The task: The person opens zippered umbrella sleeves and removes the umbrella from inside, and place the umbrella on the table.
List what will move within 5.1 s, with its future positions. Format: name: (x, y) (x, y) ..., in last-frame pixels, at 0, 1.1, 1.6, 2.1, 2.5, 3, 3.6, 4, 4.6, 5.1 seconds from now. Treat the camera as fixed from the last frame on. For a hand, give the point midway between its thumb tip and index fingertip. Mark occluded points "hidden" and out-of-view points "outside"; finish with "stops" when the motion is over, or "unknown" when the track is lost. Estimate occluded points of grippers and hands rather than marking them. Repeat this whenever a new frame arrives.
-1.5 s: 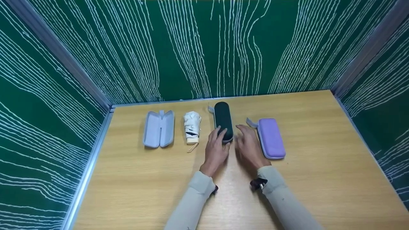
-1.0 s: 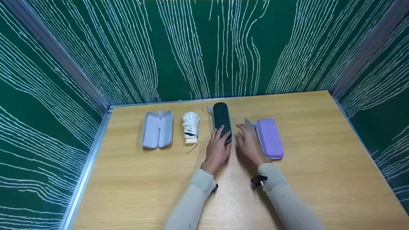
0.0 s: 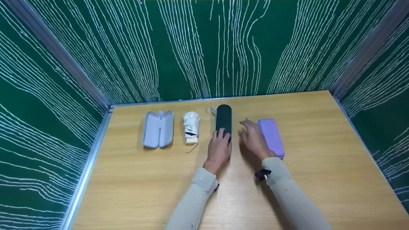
dark green zippered umbrella case: (223, 125) (223, 128) (224, 129) (225, 131) (226, 132) (227, 133) stops
left hand: (239, 138) (236, 137) (237, 139) (236, 141) (235, 142) stops
right hand: (249, 125) (251, 121) (252, 119) (251, 118) (249, 118) (246, 116) (245, 115) (244, 116) (241, 118) (238, 119)

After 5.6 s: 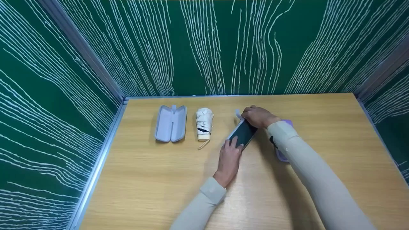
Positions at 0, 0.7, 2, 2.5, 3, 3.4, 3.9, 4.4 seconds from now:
right hand: (251, 117) (256, 116) (267, 117) (268, 118) (266, 120) (265, 123) (263, 125) (262, 126)

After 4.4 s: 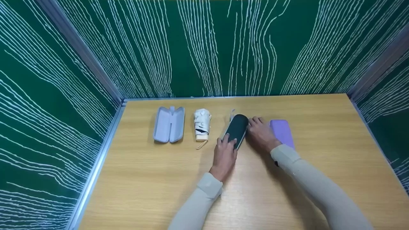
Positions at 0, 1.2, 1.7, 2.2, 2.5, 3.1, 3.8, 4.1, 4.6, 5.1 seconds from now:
right hand: (258, 126) (256, 130) (255, 134) (254, 139) (254, 140) (254, 142) (254, 144) (254, 145) stops

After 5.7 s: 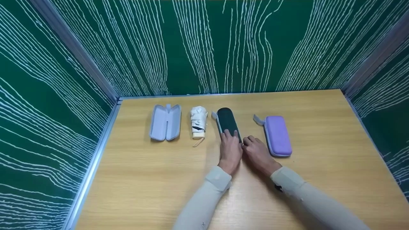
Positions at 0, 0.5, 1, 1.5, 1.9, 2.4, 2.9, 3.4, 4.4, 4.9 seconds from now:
dark green zippered umbrella case: (229, 127) (230, 128) (231, 129) (232, 129) (232, 129) (232, 130) (232, 129) (232, 133) (231, 136) (231, 137)
left hand: (246, 135) (247, 138) (250, 138) (252, 138) (253, 137) (254, 136) (255, 135) (249, 134) stops
right hand: (251, 145) (256, 145) (259, 145) (259, 146) (258, 146) (257, 145) (260, 145) (266, 143) stops

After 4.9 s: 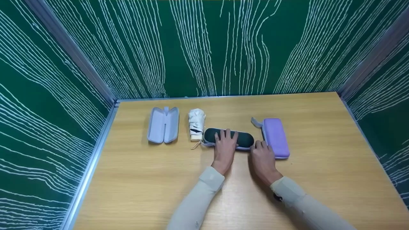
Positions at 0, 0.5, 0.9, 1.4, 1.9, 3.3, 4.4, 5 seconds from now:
left hand: (245, 137) (246, 137) (245, 137) (240, 137) (237, 137) (235, 136) stops
right hand: (263, 146) (260, 147) (257, 147) (258, 148) (255, 148) (241, 149) (234, 149) (232, 149)

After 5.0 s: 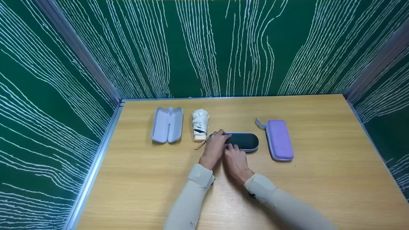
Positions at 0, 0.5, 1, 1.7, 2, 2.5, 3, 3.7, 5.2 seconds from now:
right hand: (236, 150) (235, 150) (238, 150) (246, 141) (246, 141) (247, 142) (249, 144) stops

